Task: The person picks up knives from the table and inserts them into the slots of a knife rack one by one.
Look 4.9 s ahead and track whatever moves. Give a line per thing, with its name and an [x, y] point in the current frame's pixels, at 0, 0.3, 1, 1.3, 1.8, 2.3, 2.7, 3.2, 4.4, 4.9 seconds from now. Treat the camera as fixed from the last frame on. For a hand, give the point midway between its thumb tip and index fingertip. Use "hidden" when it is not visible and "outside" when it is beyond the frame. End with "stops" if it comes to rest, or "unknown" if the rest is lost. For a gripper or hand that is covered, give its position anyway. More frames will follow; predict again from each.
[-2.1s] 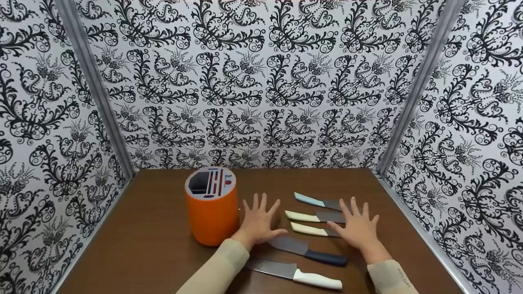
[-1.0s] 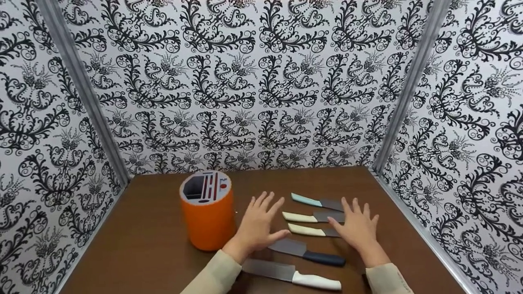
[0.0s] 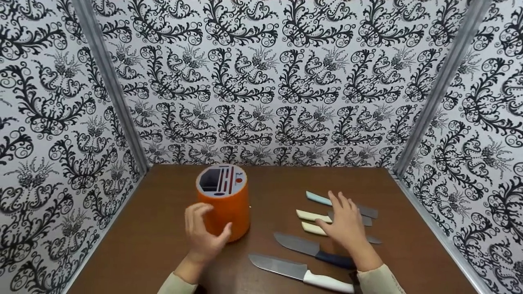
large knife with dark blue handle: [316, 252] [316, 252] [316, 252] [316, 252] [316, 252] [316, 252] [316, 252] [316, 253] [312, 240] [310, 226]
left hand: [222, 216] [214, 208] [217, 203] stops
right hand: [325, 208] [326, 207] [318, 215] [317, 224] [325, 239] [334, 257] [336, 262] [340, 265] [341, 246] [335, 224]

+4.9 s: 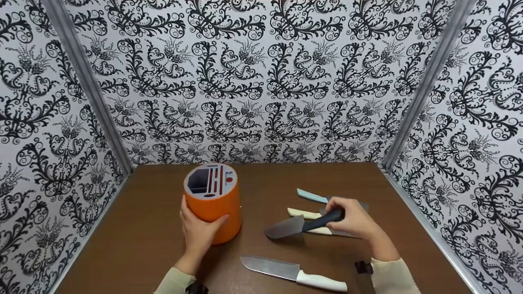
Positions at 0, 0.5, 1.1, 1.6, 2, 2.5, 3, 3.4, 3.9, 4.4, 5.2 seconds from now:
large knife with dark blue handle: [302, 225] [303, 223] [316, 226] [315, 223] [306, 223] [297, 225] [301, 225] [297, 227] [293, 228] [290, 230] [285, 230]
left hand: [208, 206] [208, 206] [207, 207] [208, 207] [207, 206] [209, 204] [238, 209] [276, 211] [294, 220] stops
right hand: [327, 222] [323, 209] [330, 201] [324, 200] [315, 196] [303, 199] [305, 200] [300, 202] [294, 207] [291, 209] [286, 212]

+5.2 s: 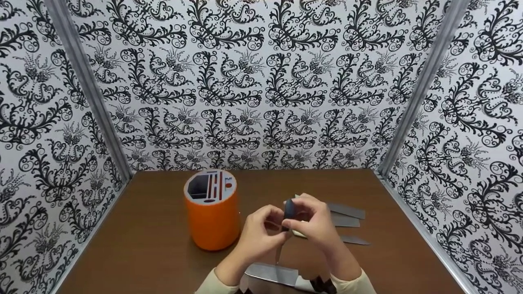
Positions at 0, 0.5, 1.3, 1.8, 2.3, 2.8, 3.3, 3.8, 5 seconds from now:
large knife with dark blue handle: [284, 234] [281, 235] [281, 235] [279, 234] [265, 233] [242, 222] [216, 208] [189, 204] [181, 160]
left hand: [290, 227] [291, 227] [291, 227] [288, 226] [275, 216] [251, 211] [218, 200] [181, 194] [174, 154]
right hand: [285, 216] [283, 217] [283, 217] [281, 216] [286, 196] [259, 201] [238, 206] [231, 209] [231, 209]

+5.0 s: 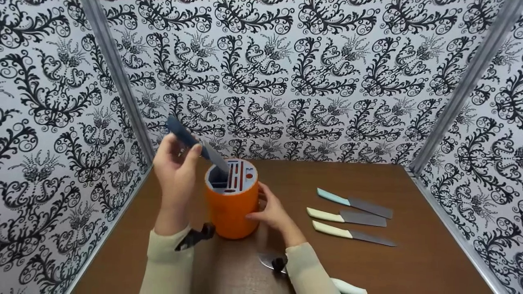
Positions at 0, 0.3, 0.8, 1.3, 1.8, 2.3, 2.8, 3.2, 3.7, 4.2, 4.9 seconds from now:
large knife with dark blue handle: [203, 149] [210, 145] [213, 145] [220, 149] [225, 157] [226, 162] [228, 166] stops
left hand: [197, 143] [204, 134] [208, 133] [220, 137] [226, 143] [228, 150] [230, 154] [230, 153] [230, 152] [227, 151] [209, 153]

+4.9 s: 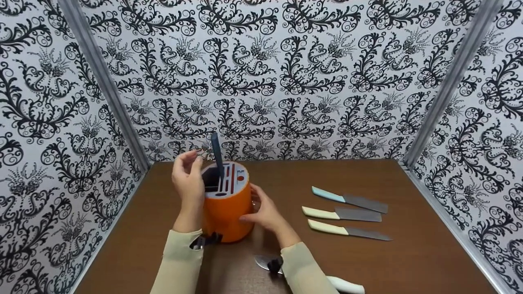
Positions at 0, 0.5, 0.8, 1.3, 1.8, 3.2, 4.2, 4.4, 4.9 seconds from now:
left hand: [199, 157] [190, 170] [194, 178] [207, 195] [217, 199] stops
right hand: [244, 201] [244, 202] [244, 201] [245, 202] [245, 202] [268, 196] [310, 216] [312, 221] [315, 226]

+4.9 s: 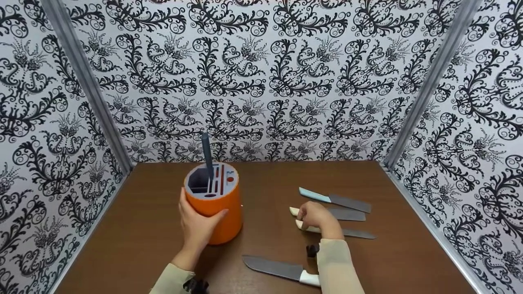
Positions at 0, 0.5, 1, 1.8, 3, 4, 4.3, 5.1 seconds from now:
slim pointed knife with cream handle: [343, 232] [342, 232] [339, 233] [311, 225] [281, 213] [259, 232] [258, 235] [232, 255]
right hand: [302, 226] [303, 228] [306, 231] [285, 217] [294, 191] [282, 194] [278, 196] [265, 206]

